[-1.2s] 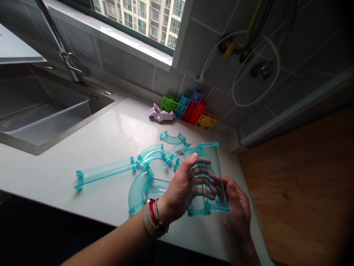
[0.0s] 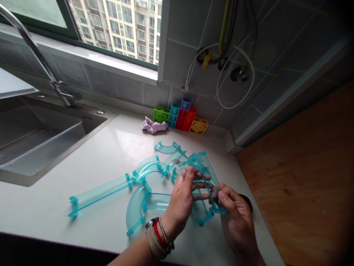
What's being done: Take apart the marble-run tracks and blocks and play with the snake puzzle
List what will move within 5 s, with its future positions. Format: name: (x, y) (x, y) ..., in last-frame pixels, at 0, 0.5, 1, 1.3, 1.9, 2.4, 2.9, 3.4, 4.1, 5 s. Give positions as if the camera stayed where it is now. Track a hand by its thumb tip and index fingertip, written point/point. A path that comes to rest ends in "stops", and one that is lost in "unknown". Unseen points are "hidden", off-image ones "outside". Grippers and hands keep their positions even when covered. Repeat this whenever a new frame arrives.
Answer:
straight clear teal track: (195, 194) (193, 190) (196, 188) (200, 190) (206, 199) (199, 201) (196, 201) (195, 197) (188, 175) (193, 176)
straight clear teal track: (211, 183) (229, 176) (208, 184) (209, 186) (214, 195) (207, 197) (212, 197) (204, 194) (191, 169) (196, 170)
left hand: (193, 167)/(199, 174) (183, 163)/(193, 170) (188, 164)/(193, 167) (196, 167)/(195, 166) (201, 171)/(197, 160) (201, 172)/(195, 163) (200, 171)/(197, 165) (191, 164)/(190, 162) (172, 158)/(172, 155) (174, 158)/(178, 148)
right hand: (221, 193)/(220, 206) (240, 188)/(236, 199) (210, 199)/(212, 210) (212, 200)/(213, 210) (223, 207)/(224, 224) (212, 212)/(221, 228) (217, 207)/(225, 225) (215, 213)/(211, 216) (211, 199)/(205, 183) (213, 193)/(205, 182)

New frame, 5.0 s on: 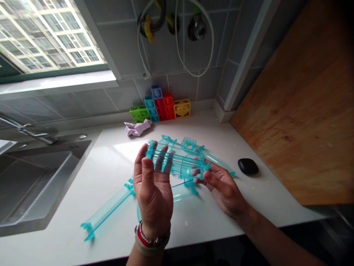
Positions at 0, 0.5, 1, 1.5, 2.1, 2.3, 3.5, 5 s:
straight clear teal track: (176, 166) (174, 166) (167, 176) (175, 184) (182, 198) (182, 196) (233, 177) (165, 122)
straight clear teal track: (178, 158) (176, 161) (177, 170) (186, 180) (198, 196) (197, 193) (244, 186) (168, 124)
left hand: (143, 158)/(147, 146) (134, 159)/(154, 148) (144, 196)/(153, 157) (166, 237)/(168, 167) outside/(183, 177) outside/(180, 175) (219, 191)/(226, 174) (149, 184)/(165, 182)
right hand: (204, 173)/(196, 164) (197, 179)/(195, 166) (188, 192)/(189, 170) (182, 204)/(186, 180) (184, 188)/(188, 185) (183, 189)/(189, 189) (227, 201)/(227, 178) (165, 121)/(165, 117)

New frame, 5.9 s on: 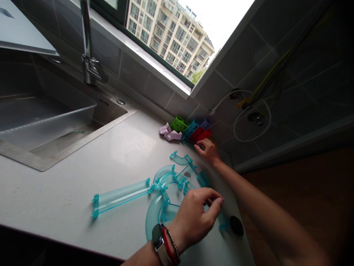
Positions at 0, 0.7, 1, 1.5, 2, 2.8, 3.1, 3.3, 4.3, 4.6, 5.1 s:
straight clear teal track: hidden hidden hidden (186, 172) (188, 167) (212, 157) (217, 157) (231, 157) (256, 263) (270, 249) (282, 262)
small curved teal track: (181, 160) (181, 160) (181, 160) (181, 160) (190, 158) (193, 154) (203, 164) (207, 162) (209, 170) stops
left hand: (223, 203)/(227, 208) (232, 253)/(232, 254) (234, 256)/(236, 257) outside/(231, 265) (234, 265)/(232, 263) (235, 264)/(234, 264) (235, 265)/(233, 264) (236, 265)/(233, 264) outside (178, 243)/(182, 227) (132, 203)/(133, 182)
right hand: (196, 147)/(197, 146) (187, 183)/(180, 175) (183, 174)/(177, 167) (189, 176)/(175, 171) (189, 174)/(181, 162) (215, 156)/(219, 147) (213, 162)/(219, 151) (231, 154)/(238, 149) (271, 246)/(250, 227) (285, 235)/(260, 213) (293, 243)/(269, 225)

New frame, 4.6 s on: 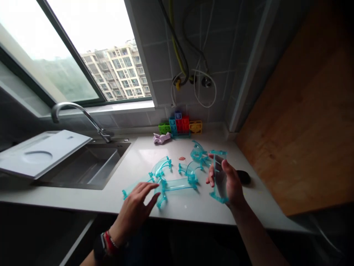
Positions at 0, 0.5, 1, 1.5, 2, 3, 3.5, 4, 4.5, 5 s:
straight clear teal track: (220, 176) (237, 181) (246, 186) (259, 181) (237, 195) (228, 197) (233, 200) (234, 203) (201, 169) (200, 174)
straight clear teal track: (137, 187) (137, 187) (159, 183) (219, 181) (219, 192) (212, 197) (216, 200) (217, 202) (191, 176) (192, 182)
left hand: (157, 195)/(159, 187) (138, 188)/(138, 178) (166, 185)/(157, 173) (226, 193)/(220, 175) (217, 200)/(214, 179) (205, 202)/(203, 180) (210, 202)/(211, 182) (211, 204)/(212, 184) (201, 177)/(193, 168) (208, 184)/(197, 175)
right hand: (224, 160)/(210, 155) (244, 163)/(226, 160) (247, 171)/(234, 168) (257, 196)/(256, 169) (244, 206)/(236, 179) (240, 210)/(232, 179) (246, 214)/(233, 182) (249, 218)/(233, 186) (233, 177)/(216, 173) (224, 189)/(210, 180)

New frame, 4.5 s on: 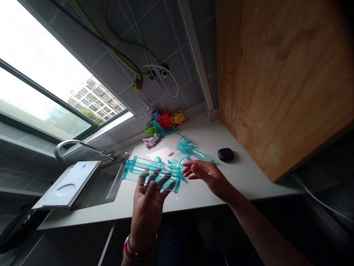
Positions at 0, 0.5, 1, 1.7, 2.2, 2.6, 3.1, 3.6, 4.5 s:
straight clear teal track: (154, 170) (156, 174) (160, 175) (170, 168) (174, 181) (175, 183) (176, 170) (165, 130) hidden
straight clear teal track: (152, 177) (155, 182) (159, 183) (171, 176) (176, 191) (176, 194) (177, 179) (166, 133) hidden
left hand: (154, 177)/(152, 170) (162, 181)/(155, 175) (170, 182)/(161, 175) (164, 179)/(157, 165) (161, 204)/(152, 174) (162, 208)/(154, 177) (163, 193)/(155, 170) (160, 137)/(158, 134) unknown
right hand: (191, 167)/(182, 165) (183, 180)/(179, 174) (185, 176)/(180, 173) (194, 174)/(191, 160) (205, 191)/(197, 166) (206, 195)/(199, 168) (201, 179)/(198, 158) (209, 151)/(205, 150) (205, 153)/(200, 154)

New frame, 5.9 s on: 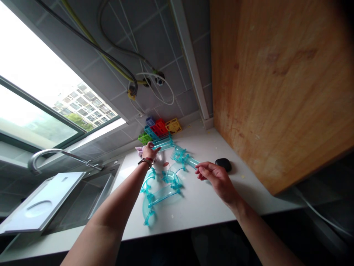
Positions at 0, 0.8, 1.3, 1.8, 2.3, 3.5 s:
small curved teal track: (179, 148) (179, 148) (179, 148) (175, 145) (177, 144) (128, 172)
left hand: (157, 146)/(154, 145) (157, 147)/(153, 145) (163, 153)/(160, 147) (176, 147)/(174, 142) (175, 148)/(173, 144) (151, 171)/(157, 169)
right hand: (200, 168)/(195, 169) (199, 169)/(195, 171) (197, 171)/(194, 173) (195, 174)/(193, 178) (191, 177)/(193, 182) (195, 181)/(197, 183)

